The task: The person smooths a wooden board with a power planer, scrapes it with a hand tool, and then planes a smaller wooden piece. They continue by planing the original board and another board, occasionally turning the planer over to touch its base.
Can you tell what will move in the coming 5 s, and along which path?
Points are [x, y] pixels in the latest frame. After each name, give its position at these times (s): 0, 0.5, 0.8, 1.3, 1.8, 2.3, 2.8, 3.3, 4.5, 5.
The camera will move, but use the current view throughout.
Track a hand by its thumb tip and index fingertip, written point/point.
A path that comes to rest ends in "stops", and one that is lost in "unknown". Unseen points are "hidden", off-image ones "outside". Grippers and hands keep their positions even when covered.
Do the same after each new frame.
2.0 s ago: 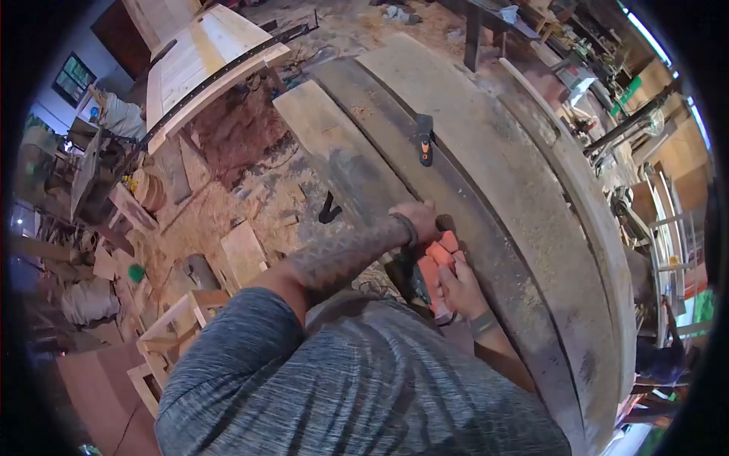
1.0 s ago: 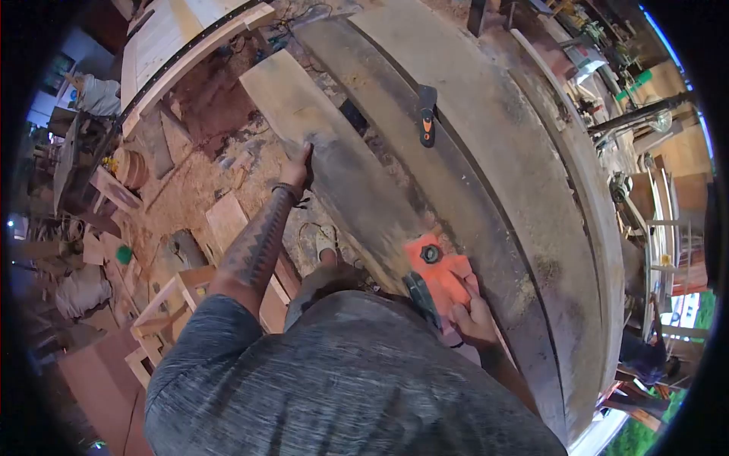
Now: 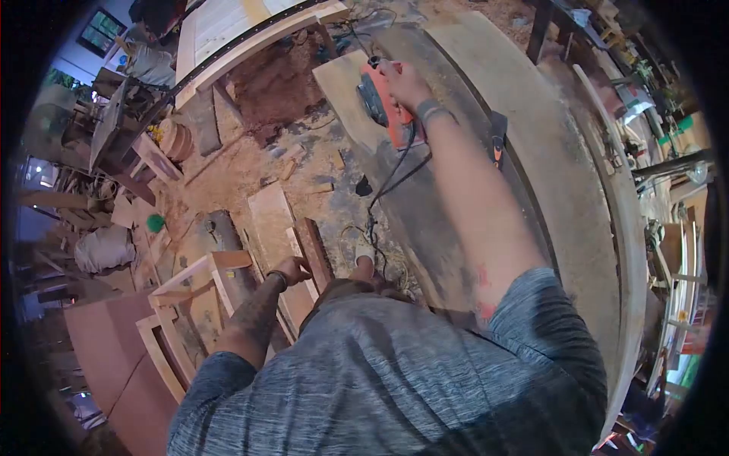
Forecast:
orange power planer: [385, 100] [399, 149] [372, 109] [378, 133] [390, 178] [351, 102] [372, 175] [359, 154] [365, 156] [350, 124]
left hand: [309, 277]/[307, 273] [326, 273]/[322, 272] [319, 266]/[317, 267] [315, 283]/[316, 282] [317, 275]/[316, 275] [316, 270]/[314, 271] [317, 281]/[319, 278] [313, 276]/[311, 277] [321, 275]/[318, 275] [299, 291]/[301, 289]
right hand: [381, 65]/[383, 75] [402, 127]/[405, 142] [370, 81]/[376, 92] [378, 103]/[382, 111] [396, 158]/[399, 170] [347, 72]/[352, 86] [373, 156]/[378, 160] [356, 129]/[365, 132] [365, 141]/[373, 145] [347, 97]/[358, 97]

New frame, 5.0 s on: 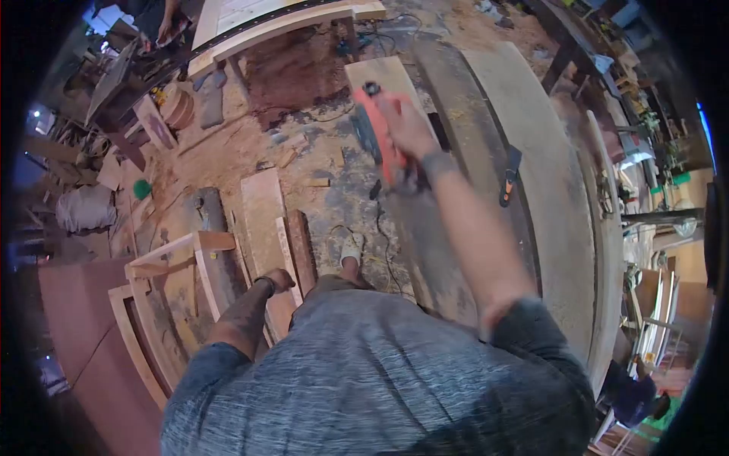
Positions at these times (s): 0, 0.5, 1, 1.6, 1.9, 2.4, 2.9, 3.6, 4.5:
orange power planer: [379, 131] [472, 303] [467, 338] [471, 360] [477, 369] [490, 357] [531, 342] [549, 320] [550, 321]
scraper with black and orange handle: [510, 177] [510, 177] [510, 177] [510, 177] [510, 177] [510, 177] [510, 177] [510, 177] [461, 246]
left hand: [289, 286]/[291, 284] [368, 149]/[365, 142] [424, 139]/[420, 106] [437, 218]/[446, 177] [427, 319]/[456, 291] [426, 164]/[417, 128] [428, 161]/[421, 127] [423, 158]/[416, 125] [423, 156]/[418, 128]
right hand: [384, 104]/[392, 106] [482, 330]/[485, 325] [469, 358]/[479, 347] [488, 383]/[480, 388] [489, 393]/[484, 388] [504, 380]/[500, 378] [556, 352]/[556, 344] [572, 315]/[582, 321] [464, 262]/[468, 239]

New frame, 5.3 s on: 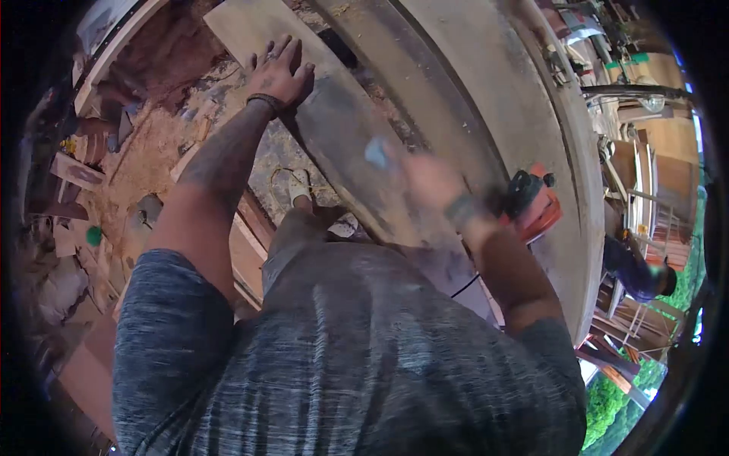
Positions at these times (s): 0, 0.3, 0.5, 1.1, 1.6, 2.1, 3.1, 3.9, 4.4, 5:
orange power planer: [529, 205] [529, 205] [529, 205] [529, 205] [529, 205] [529, 205] [529, 205] [529, 205] [525, 211] [471, 250]
scraper with black and orange handle: [386, 160] [369, 171] [394, 207] [363, 168] [494, 208] [571, 240] [547, 243] stops
right hand: [401, 176]/[391, 152] [382, 194]/[372, 167] [397, 216]/[385, 194] [370, 187]/[358, 168] [361, 200]/[347, 179] [572, 222]/[580, 213] [480, 296]/[492, 293] [489, 300]/[493, 298] [544, 218]/[549, 215] [500, 266]/[496, 252]

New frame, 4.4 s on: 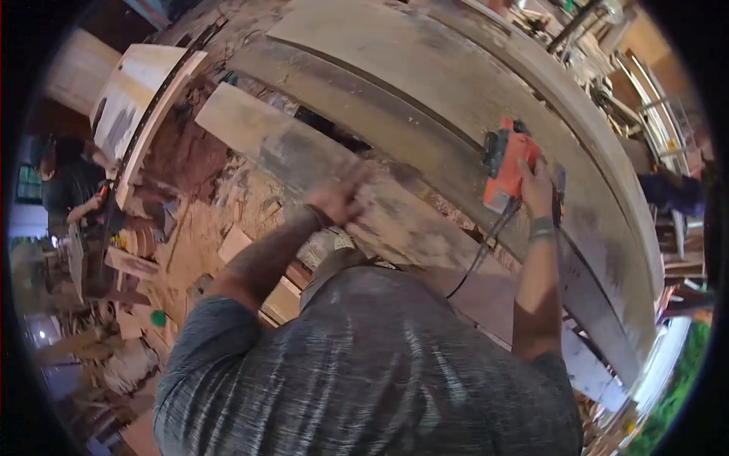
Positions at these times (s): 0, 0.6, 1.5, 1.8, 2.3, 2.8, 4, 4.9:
orange power planer: [509, 165] [455, 219] [364, 171] [341, 157] [283, 124] [355, 162] [353, 159] [273, 114]
left hand: [361, 202]/[366, 167] [291, 268]/[292, 270] [289, 265]/[290, 262] [278, 261]/[283, 260] [243, 200]/[244, 206] [324, 149]/[328, 134] [320, 141]/[325, 133] [248, 100]/[251, 92]
right hand: [522, 158]/[532, 155] [475, 215]/[473, 207] [363, 157]/[368, 164] [334, 140]/[342, 151] [259, 99]/[270, 104] [336, 146]/[336, 130] [335, 140]/[346, 153] [236, 90]/[248, 98]

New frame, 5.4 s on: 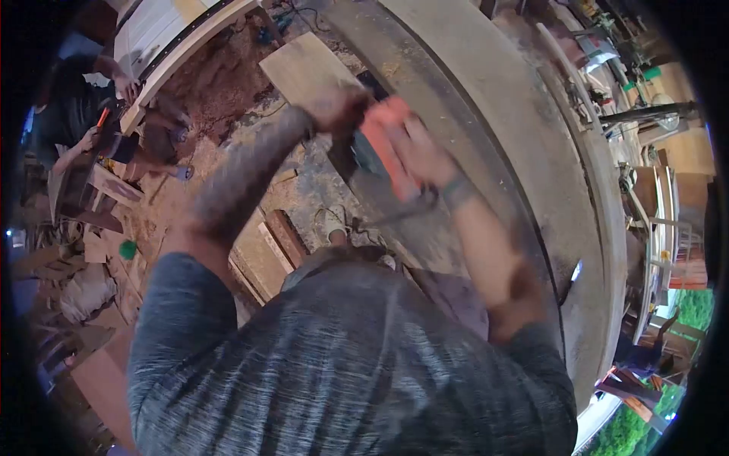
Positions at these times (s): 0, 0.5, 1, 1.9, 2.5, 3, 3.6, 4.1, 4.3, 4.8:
orange power planer: [387, 142] [366, 145] [321, 110] [302, 75] [339, 180] [291, 108] [475, 320] [411, 250] [377, 214] [299, 114]
left hand: [359, 118]/[369, 104] [300, 270]/[298, 265] [281, 281]/[277, 275] [278, 293]/[275, 290] [287, 277]/[285, 275] [276, 294]/[274, 291] [332, 249]/[328, 244] [294, 268]/[294, 266] [279, 258]/[279, 257] [270, 259]/[271, 259]
right hand: [389, 125]/[388, 126] [372, 126]/[374, 137] [314, 73]/[318, 83] [300, 36]/[302, 50] [352, 162]/[359, 178] [284, 75]/[290, 89] [486, 349]/[483, 327] [422, 266]/[422, 241] [384, 219]/[387, 203] [288, 87]/[300, 92]

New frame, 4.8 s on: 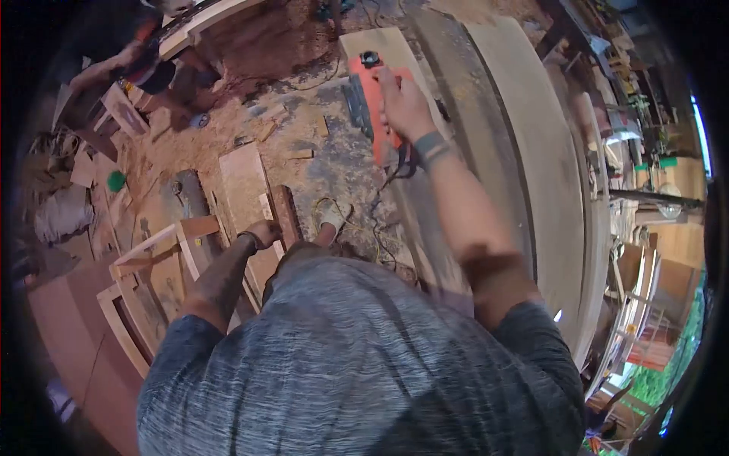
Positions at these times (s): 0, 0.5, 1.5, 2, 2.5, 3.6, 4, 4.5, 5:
orange power planer: [377, 103] [398, 144] [411, 123] [390, 79] [481, 319] [471, 361] [489, 306] [472, 215] [458, 155]
left hand: [280, 235]/[278, 234] [268, 246]/[269, 244] [285, 242]/[281, 242] [274, 268]/[274, 265] [376, 108]/[387, 95] [411, 264]/[442, 243] [317, 255]/[321, 245] [298, 217]/[296, 208] [297, 207]/[295, 198]
right hand: [382, 73]/[383, 82] [408, 127]/[409, 126] [426, 94]/[420, 102] [400, 44]/[398, 53] [487, 336]/[488, 335] [470, 381]/[470, 376] [505, 316]/[499, 309] [489, 222]/[485, 217] [469, 143]/[463, 144]

